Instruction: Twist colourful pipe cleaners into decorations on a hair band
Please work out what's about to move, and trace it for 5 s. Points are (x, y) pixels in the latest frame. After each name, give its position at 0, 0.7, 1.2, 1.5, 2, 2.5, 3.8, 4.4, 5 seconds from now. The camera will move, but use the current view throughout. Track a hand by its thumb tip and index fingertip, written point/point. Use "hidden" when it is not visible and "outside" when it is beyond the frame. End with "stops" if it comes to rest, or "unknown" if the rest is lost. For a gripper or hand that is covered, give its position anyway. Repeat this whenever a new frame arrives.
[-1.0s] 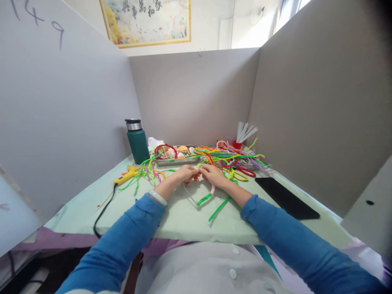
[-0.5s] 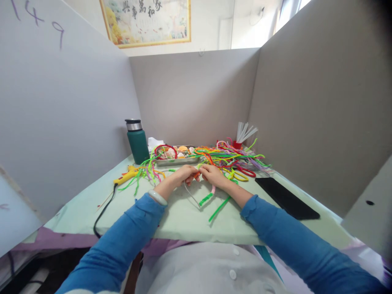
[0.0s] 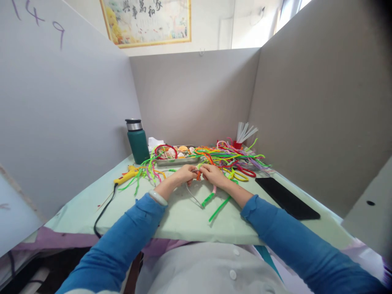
left hand: (199, 178)/(200, 176) (203, 173)/(199, 173) stops

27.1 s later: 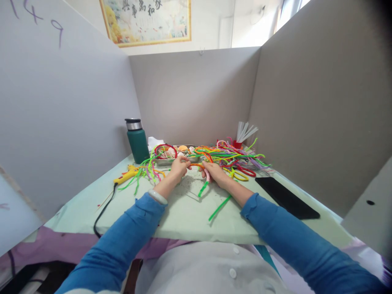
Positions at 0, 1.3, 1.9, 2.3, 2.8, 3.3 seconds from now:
left hand: (191, 162)/(189, 159) (191, 164)/(195, 158) (192, 166)/(194, 166) (193, 166)/(193, 167) stops

